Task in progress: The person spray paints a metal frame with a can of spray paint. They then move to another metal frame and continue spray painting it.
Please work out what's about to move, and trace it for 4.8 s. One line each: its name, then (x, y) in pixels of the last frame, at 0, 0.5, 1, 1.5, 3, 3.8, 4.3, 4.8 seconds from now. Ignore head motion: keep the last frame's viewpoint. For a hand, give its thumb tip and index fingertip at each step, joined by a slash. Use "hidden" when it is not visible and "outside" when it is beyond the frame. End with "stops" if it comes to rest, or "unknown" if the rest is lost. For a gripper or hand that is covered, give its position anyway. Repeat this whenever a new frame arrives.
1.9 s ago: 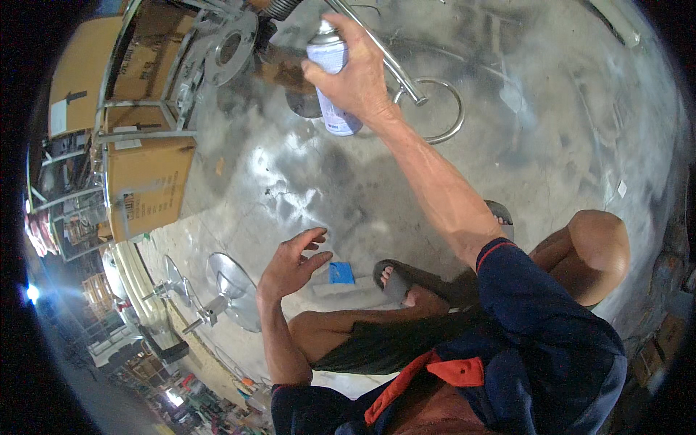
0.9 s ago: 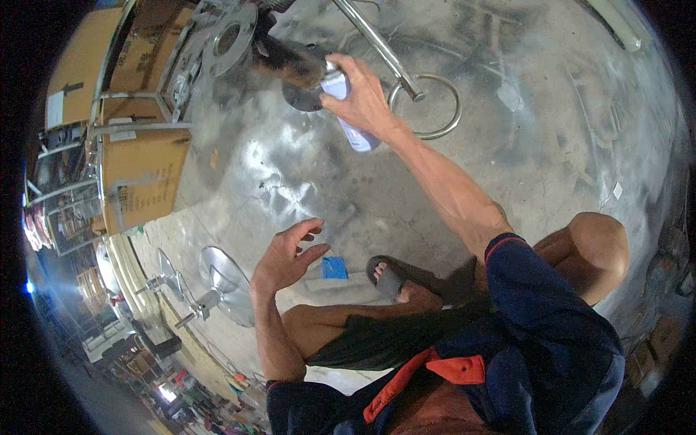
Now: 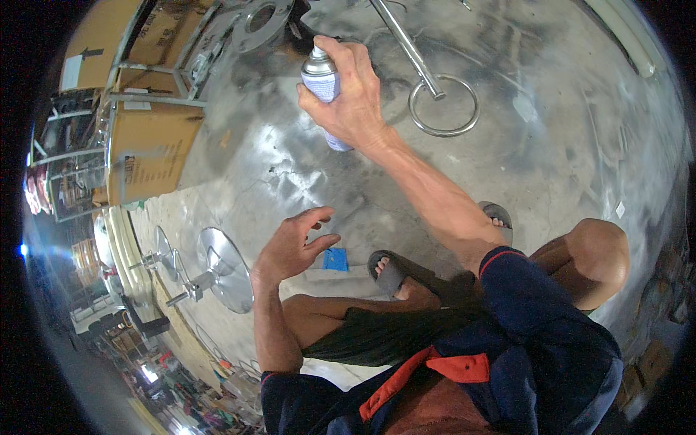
lavender spray paint can: (328, 100) (334, 101) (316, 114) (317, 82) (543, 66) (370, 117) (395, 96) (395, 61)
black flanged metal pedestal with chrome arm: (300, 38) (300, 38) (300, 38) (300, 38) (302, 50) (320, 40) stops
left hand: (337, 239)/(332, 210) (339, 248)/(332, 220) (343, 254)/(336, 224) (345, 254)/(341, 223) (460, 46)/(447, 35) (298, 253)/(295, 237) (300, 242)/(299, 228) (301, 222)/(299, 201)
right hand: (305, 91)/(321, 41) (308, 92)/(325, 45) (306, 129)/(298, 94) (303, 92)/(309, 50) (550, 30)/(577, 24) (347, 98)/(371, 52) (373, 77)/(390, 41) (367, 48)/(380, 4)

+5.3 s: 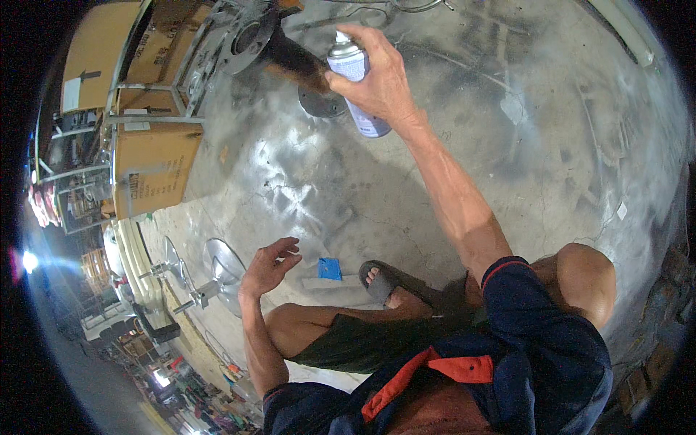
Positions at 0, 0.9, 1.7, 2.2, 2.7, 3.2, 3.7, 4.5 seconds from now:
lavender spray paint can: (358, 87) (317, 139) (349, 149) (354, 144) (385, 164) (403, 158) (424, 148) (477, 167)
black flanged metal pedestal with chrome arm: (293, 62) (293, 62) (293, 62) (293, 62) (293, 62) (294, 59) (292, 60) (271, 72)
left hand: (298, 257)/(296, 241) (291, 258)/(290, 244) (291, 261)/(290, 246) (291, 263)/(290, 247) (208, 100)/(211, 92) (233, 57)/(232, 57) (228, 78)/(227, 70) (432, 13)/outside
right hand: (333, 76)/(342, 33) (298, 127)/(307, 83) (331, 142)/(329, 107) (337, 134)/(341, 98) (376, 138)/(401, 110) (397, 134)/(421, 111) (416, 124)/(440, 98) (482, 145)/(509, 130)

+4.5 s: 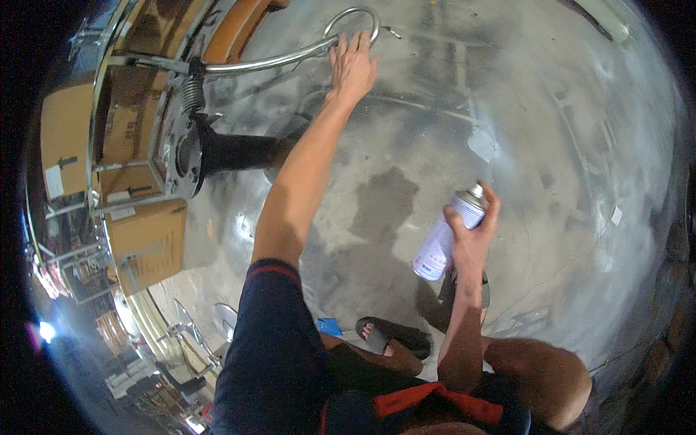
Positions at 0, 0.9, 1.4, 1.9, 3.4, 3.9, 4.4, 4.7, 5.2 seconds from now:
lavender spray paint can: (448, 234) (424, 232) (299, 235) (271, 269) (313, 236) (332, 231) (363, 277) (387, 286) (387, 279)
black flanged metal pedestal with chrome arm: (236, 152) (258, 137) stops
left hand: (380, 56)/(370, 33) (178, 173)/(160, 162) (347, 329)/(340, 320) (251, 336)/(246, 331) (298, 337)/(295, 325) (297, 340)/(295, 326) (189, 209)/(189, 205) (198, 156)/(196, 156) (197, 157)/(195, 158)
right hand: (450, 210)/(480, 184) (420, 205)/(449, 175) (278, 216)/(292, 176) (252, 255)/(254, 223) (295, 226)/(282, 203) (315, 220)/(308, 192) (347, 257)/(368, 222) (375, 267)/(400, 234) (374, 261)/(397, 229)

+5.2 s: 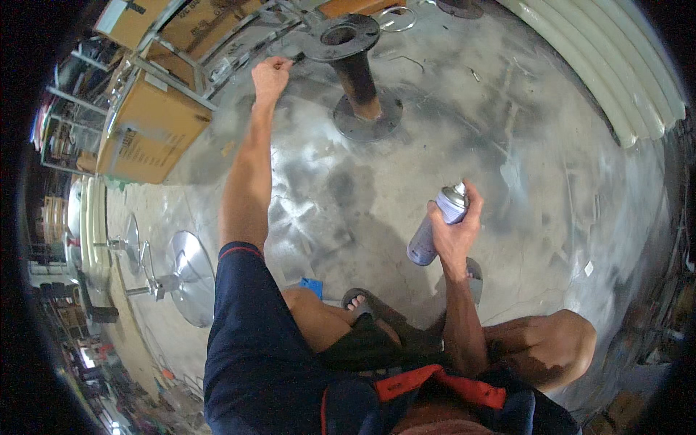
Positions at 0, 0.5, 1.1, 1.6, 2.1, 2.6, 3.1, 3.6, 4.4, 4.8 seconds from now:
lavender spray paint can: (437, 225) (423, 221) (442, 157) (405, 137) (378, 166) (396, 156) (407, 143) (418, 142) (391, 173) (387, 161)
left hand: (291, 61)/(286, 62) (301, 84)/(296, 86) (332, 154)/(318, 155) (323, 245)/(317, 241) (309, 234)/(301, 239) (306, 246)/(307, 236) (308, 251)/(305, 250) (316, 262)/(317, 253) (326, 268)/(328, 255) (365, 323)/(368, 306)
right hand: (434, 204)/(464, 182) (415, 201)/(445, 176) (439, 129)/(483, 112) (394, 111)/(433, 89) (364, 144)/(397, 112) (381, 135)/(407, 104) (392, 126)/(418, 95) (403, 124)/(429, 93) (377, 160)/(388, 127) (368, 154)/(384, 122)

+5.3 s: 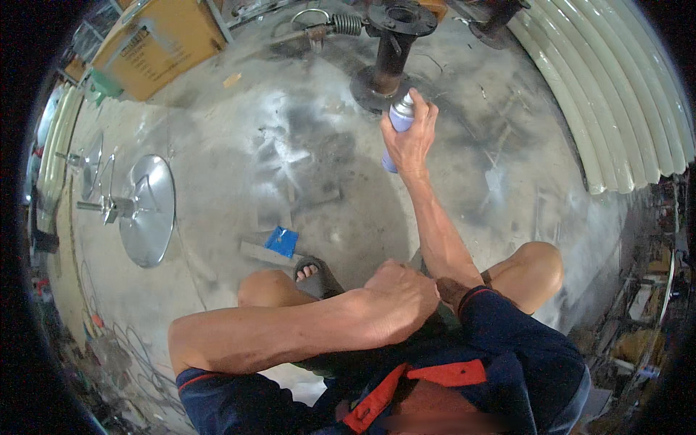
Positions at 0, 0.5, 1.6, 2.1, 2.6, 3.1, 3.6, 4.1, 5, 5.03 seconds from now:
lavender spray paint can: (397, 133) (367, 114) (366, 123) (365, 111) (355, 110) (326, 111) (332, 84) (339, 101) (378, 300) (383, 294)
left hand: (414, 311)/(406, 308) (338, 303)/(340, 300) (316, 306)/(317, 301) (303, 302)/(307, 298) (295, 302)/(301, 297) (311, 300)/(319, 292) (317, 303)/(323, 285) (327, 290)/(332, 270) (358, 258)/(363, 255) (358, 261)/(362, 257)
right hand: (387, 116)/(413, 91) (358, 94)/(379, 66) (357, 106)/(367, 77) (353, 98)/(359, 67) (344, 96)/(354, 65) (313, 98)/(322, 65) (317, 66)/(332, 27) (325, 85)/(338, 49) (351, 275)/(373, 254) (358, 283)/(382, 264)

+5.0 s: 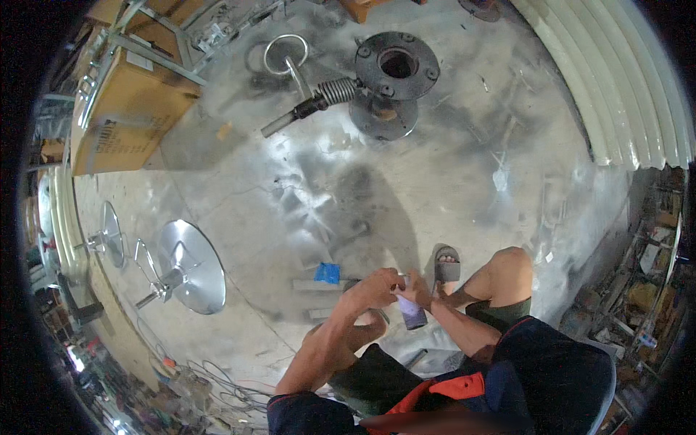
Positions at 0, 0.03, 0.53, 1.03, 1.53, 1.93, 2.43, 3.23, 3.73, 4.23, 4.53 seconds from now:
lavender spray paint can: (410, 302) (414, 306) (439, 395) outside (587, 377) (628, 332) (627, 327) (612, 357) (610, 380) hidden hidden
left hand: (392, 294)/(395, 289) (393, 295)/(395, 290) (464, 406)/(443, 369) outside (586, 381)/(584, 376) (625, 339)/(625, 331) (621, 336)/(622, 326) (609, 363)/(610, 355) (604, 387)/(608, 380) unknown
right hand: (387, 289)/(400, 264) (393, 295)/(408, 271) (427, 393)/(439, 334) (579, 280)/(553, 246) (492, 434)/(464, 421) (539, 427)/(524, 421) outside outside outside/(544, 430) (539, 429)/(539, 424) outside

